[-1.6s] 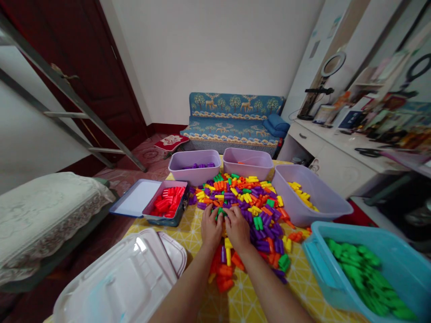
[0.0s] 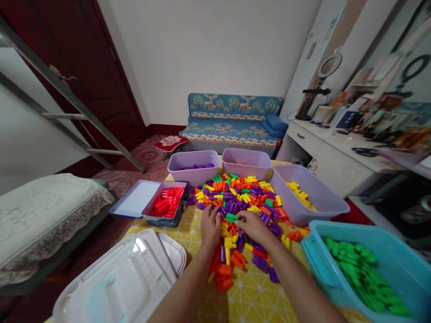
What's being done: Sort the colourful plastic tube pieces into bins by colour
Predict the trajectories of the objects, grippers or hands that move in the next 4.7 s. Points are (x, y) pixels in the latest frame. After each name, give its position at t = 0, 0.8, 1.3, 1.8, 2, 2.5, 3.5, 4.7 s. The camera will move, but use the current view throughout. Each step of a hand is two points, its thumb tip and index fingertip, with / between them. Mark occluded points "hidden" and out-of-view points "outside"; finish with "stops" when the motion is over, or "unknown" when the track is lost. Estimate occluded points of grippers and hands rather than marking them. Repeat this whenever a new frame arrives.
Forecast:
right hand: (236, 224)/(235, 226) (246, 215)/(241, 212) (264, 226)/(273, 217) (229, 222)/(228, 207) (236, 224)/(231, 208) (243, 215)/(243, 208) (233, 225)/(231, 224) (237, 204)/(235, 191)

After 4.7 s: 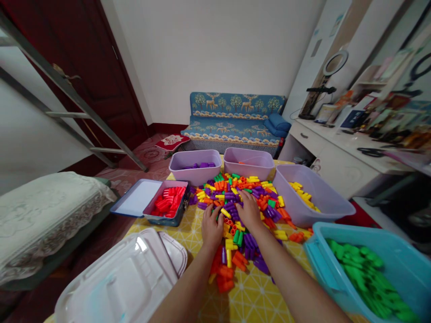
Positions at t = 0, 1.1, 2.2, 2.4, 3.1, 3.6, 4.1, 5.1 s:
yellow tube piece: (234, 191) (234, 188) (255, 195) (284, 190) (301, 186) hidden hidden hidden
right hand: (239, 203)/(236, 191) (237, 203)/(234, 191) (251, 193)/(254, 191) (280, 184)/(285, 188) (312, 186)/(306, 184) (306, 191)/(296, 187) (269, 241)/(277, 229) (257, 236)/(256, 226)

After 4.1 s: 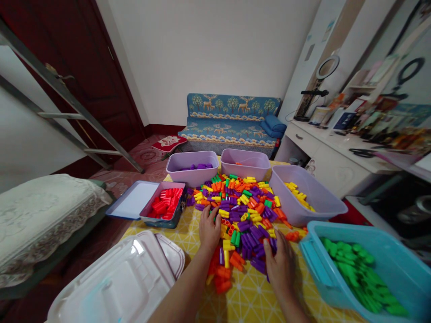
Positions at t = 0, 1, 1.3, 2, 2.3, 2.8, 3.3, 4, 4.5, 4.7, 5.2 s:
purple tube piece: hidden hidden hidden hidden hidden hidden (230, 215) (194, 164) hidden hidden hidden
left hand: (217, 215)/(219, 208) (221, 216)/(214, 205) (220, 216)/(215, 206) (220, 215)/(215, 205) (220, 216)/(214, 205) (226, 226)/(238, 213) (230, 218)/(236, 215) (194, 166)/(194, 167) (207, 184)/(209, 178) (219, 193)/(223, 181) (221, 204)/(227, 202)
right hand: (266, 241)/(273, 229) (254, 236)/(253, 226) (248, 227)/(248, 215) stops

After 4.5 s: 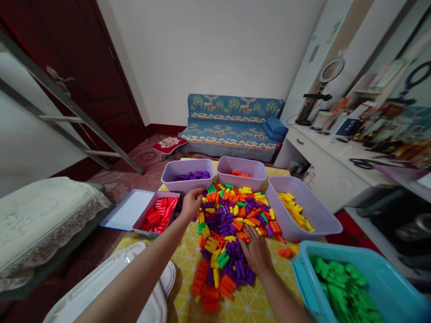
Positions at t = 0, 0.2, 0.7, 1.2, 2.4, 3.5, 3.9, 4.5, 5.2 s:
red tube piece: hidden hidden hidden hidden hidden (211, 207) (189, 208) hidden hidden
left hand: (201, 196)/(203, 190) (213, 205)/(218, 193) (214, 217)/(220, 215) (218, 234)/(221, 224) (214, 206)/(218, 199) (213, 206)/(210, 207) (186, 210)/(184, 210) (177, 214)/(178, 209) (209, 210)/(212, 205)

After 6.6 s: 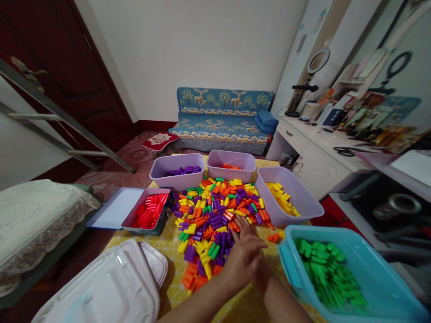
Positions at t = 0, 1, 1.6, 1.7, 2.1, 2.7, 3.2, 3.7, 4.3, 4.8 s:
pile of colourful tube pieces: (218, 220) (219, 218) (220, 216) (219, 215) (220, 217) (218, 213) (220, 212) (219, 211) (223, 214) (223, 214)
yellow tube piece: hidden hidden hidden hidden hidden hidden hidden (208, 229) (218, 226) (283, 197)
left hand: (260, 257)/(270, 249) (206, 262)/(208, 224) (212, 281)/(203, 249) (211, 280)/(202, 249) (207, 270)/(203, 250) (182, 233)/(182, 219) (196, 226)/(194, 214) (198, 223)/(194, 210) (205, 226)/(205, 212) (204, 225)/(205, 212)
right hand: (235, 230)/(233, 218) (234, 229)/(232, 218) (233, 230)/(231, 217) (234, 233)/(232, 219) (225, 281)/(233, 254) (211, 255)/(206, 240) (222, 225)/(219, 216) (216, 230)/(212, 221) (220, 225)/(222, 222) (277, 202)/(284, 203)

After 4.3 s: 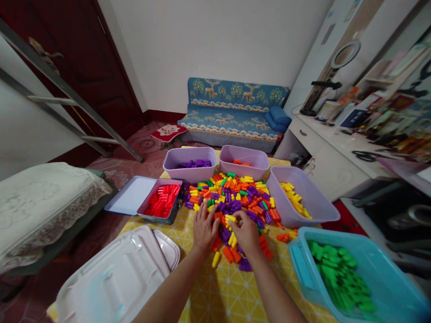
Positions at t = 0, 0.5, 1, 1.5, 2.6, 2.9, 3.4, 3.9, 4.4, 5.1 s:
yellow tube piece: (230, 220) (300, 198) hidden hidden hidden hidden hidden hidden hidden hidden
right hand: (233, 219)/(234, 217) (293, 202)/(300, 204) (265, 208)/(266, 205) (244, 218)/(243, 211) (233, 209)/(228, 204) (221, 203)/(220, 191) (221, 209)/(223, 207) (219, 213)/(217, 207) (236, 206)/(231, 206) (219, 202)/(216, 199)

